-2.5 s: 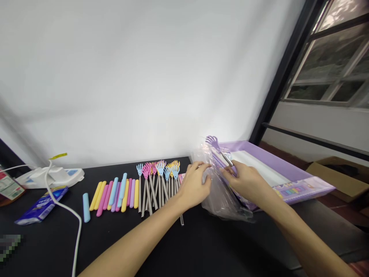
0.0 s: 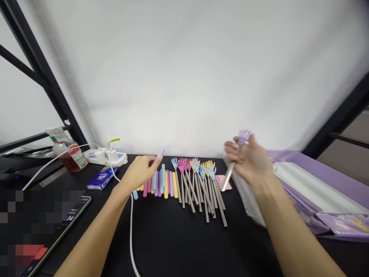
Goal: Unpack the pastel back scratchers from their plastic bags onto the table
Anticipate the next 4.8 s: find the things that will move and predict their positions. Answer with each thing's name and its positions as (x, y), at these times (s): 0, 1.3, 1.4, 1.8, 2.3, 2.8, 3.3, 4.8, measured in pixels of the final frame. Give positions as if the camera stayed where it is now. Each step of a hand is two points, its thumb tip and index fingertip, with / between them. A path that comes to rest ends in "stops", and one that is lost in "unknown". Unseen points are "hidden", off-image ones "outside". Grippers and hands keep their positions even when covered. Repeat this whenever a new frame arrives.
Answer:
purple-claw back scratcher: (235, 159) (199, 173) (197, 176) (195, 179) stops
pile of clear plastic bags: (249, 196) (249, 196) (249, 196) (249, 196) (249, 196) (284, 192) (279, 188) (265, 194)
left hand: (161, 159)/(153, 172) (174, 178)/(176, 177) (176, 178)/(177, 178) (188, 186)/(187, 174) (191, 181)/(193, 173) (237, 183)/(242, 174) (249, 171)/(251, 161) (240, 195)/(247, 192)
right hand: (249, 131)/(245, 140) (190, 160)/(192, 161) (189, 164)/(192, 161) (212, 182)/(211, 185) (213, 188)/(210, 186) (266, 184)/(254, 178) (252, 220)/(243, 198) (271, 191)/(264, 193)

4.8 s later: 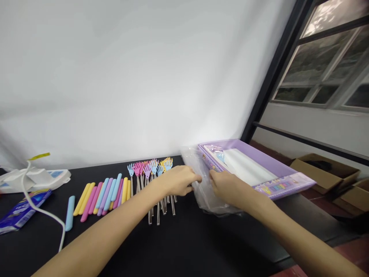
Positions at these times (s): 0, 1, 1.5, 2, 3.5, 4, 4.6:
blue-claw back scratcher: (223, 160) (223, 160) (223, 160) (243, 159) (138, 177) (135, 178) (148, 201)
pink-claw back scratcher: hidden hidden hidden (232, 155) (126, 177) (117, 175) (120, 175)
blue handle grip: hidden hidden hidden (252, 172) (139, 185) (133, 187) (159, 215)
pink handle grip: hidden hidden hidden (236, 164) (130, 186) (127, 182) (124, 178)
pair of clear plastic sleeves: hidden hidden hidden (235, 144) (124, 173) (111, 171) (103, 166)
pile of clear plastic bags: (206, 187) (215, 191) stops
left hand: (193, 190)/(199, 185) (194, 159)/(194, 157) (215, 168)/(210, 166) (209, 168)/(209, 167) (133, 167)/(133, 164) (117, 165)/(117, 161) (114, 166)/(111, 162)
right hand: (216, 181)/(213, 183) (226, 165)/(219, 160) (224, 171)/(227, 173) (236, 152)/(234, 148) (157, 188)/(158, 184) (161, 187)/(157, 183) (167, 208)/(155, 185)

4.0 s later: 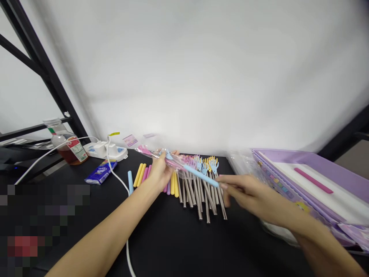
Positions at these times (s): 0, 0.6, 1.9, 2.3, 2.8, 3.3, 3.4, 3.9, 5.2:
blue-claw back scratcher: (188, 168) (212, 195) (220, 202) stops
pink-claw back scratcher: (167, 160) (170, 161) (189, 170) (197, 180) (246, 176) (220, 203) stops
blue handle grip: (202, 176) (248, 216) (232, 224) stops
pink handle grip: (184, 169) (176, 165) (202, 180) (206, 186) (261, 190) (216, 211) stops
pair of clear plastic sleeves: (161, 155) (156, 150) (175, 163) (174, 164) (163, 159) (181, 206) (176, 206) (194, 218) (183, 227)
small pink label card: hidden hidden hidden hidden hidden hidden hidden (212, 159) (214, 171)
small pink label card: hidden hidden hidden hidden hidden (177, 139) (187, 138) (200, 147) (208, 173)
left hand: (168, 151)/(167, 148) (165, 152)/(162, 147) (169, 151)/(171, 149) (170, 150)/(170, 149) (156, 146)/(156, 142) (190, 159)/(193, 156) (197, 166)/(199, 158) (202, 161)/(203, 161) (214, 181)/(209, 170)
right hand: (218, 184)/(209, 178) (232, 209)/(212, 180) (208, 185)/(213, 190) (211, 193)/(211, 190) (252, 196)/(265, 211) (210, 175)/(219, 187) (213, 159)/(214, 162) (213, 168)/(218, 160) (223, 169)/(216, 167)

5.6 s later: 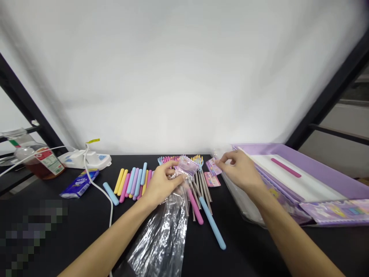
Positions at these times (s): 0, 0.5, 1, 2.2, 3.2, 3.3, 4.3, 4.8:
pair of clear plastic sleeves: (165, 227) (176, 229) (180, 230) (183, 225) (192, 214) (192, 213) (252, 189) (253, 189)
pile of clear plastic bags: (245, 199) (245, 199) (245, 199) (245, 199) (245, 199) (245, 199) (245, 199) (276, 198)
small pink label card: (214, 166) (212, 179) stops
small pink label card: (187, 165) (191, 167) (192, 164) (212, 172) hidden hidden hidden hidden
left hand: (190, 175)/(182, 165) (194, 183)/(185, 169) (195, 193)/(191, 167) (188, 173)/(179, 160) (175, 154)/(177, 156) (172, 154)/(176, 155) (228, 165)/(226, 158) (230, 168)/(224, 160)
right hand: (215, 160)/(218, 167) (211, 161)/(214, 167) (200, 169)/(197, 168) (219, 167)/(218, 171) (186, 181)/(196, 182) (185, 182)/(194, 184) (240, 173)/(245, 174) (244, 165)/(237, 161)

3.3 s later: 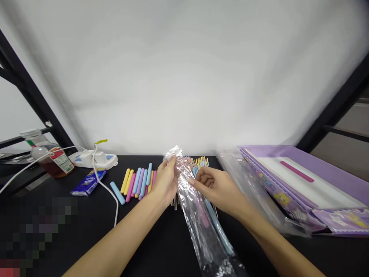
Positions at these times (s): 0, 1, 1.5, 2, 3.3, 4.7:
blue-claw back scratcher: (208, 202) (208, 202) (208, 202) (208, 202) (208, 202) (237, 161)
blue handle grip: (220, 228) (220, 228) (220, 228) (220, 228) (220, 228) (202, 178)
pair of clear plastic sleeves: (198, 215) (265, 193) (266, 192) (271, 193) (268, 197) (268, 197)
pile of clear plastic bags: (254, 191) (254, 191) (272, 204) (279, 205) (270, 200) (270, 200)
left hand: (177, 155)/(181, 156) (235, 168)/(233, 160) (236, 170)/(231, 162) (239, 166)/(235, 162) (199, 183)/(200, 187) (202, 182)/(186, 195)
right hand: (191, 184)/(199, 186) (248, 176)/(252, 177) (252, 168)/(244, 164) (242, 156)/(238, 150) (213, 188)/(217, 187) (248, 135)/(260, 158)

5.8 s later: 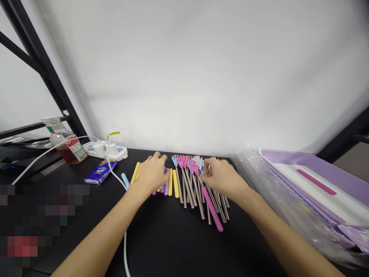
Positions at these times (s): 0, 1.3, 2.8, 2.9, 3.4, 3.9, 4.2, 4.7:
pink-claw back scratcher: (205, 192) (242, 165) (256, 162) (254, 163) (255, 161) (285, 164) (241, 178) (230, 159)
pink handle grip: (212, 209) (218, 180) (200, 172) (199, 170) (209, 179) (183, 168) (171, 163) hidden
left hand: (168, 168)/(166, 161) (228, 177)/(209, 192) (196, 177)/(185, 179) (199, 174)/(189, 173) (215, 181)/(201, 193) (186, 152)/(178, 168) (177, 161)/(171, 170) (202, 174)/(195, 185)
right hand: (205, 176)/(206, 175) (252, 141)/(260, 164) (287, 144)/(291, 163) (288, 142)/(289, 162) (263, 142)/(269, 164) (315, 142)/(322, 159) (251, 142)/(249, 146) (250, 143)/(253, 151)

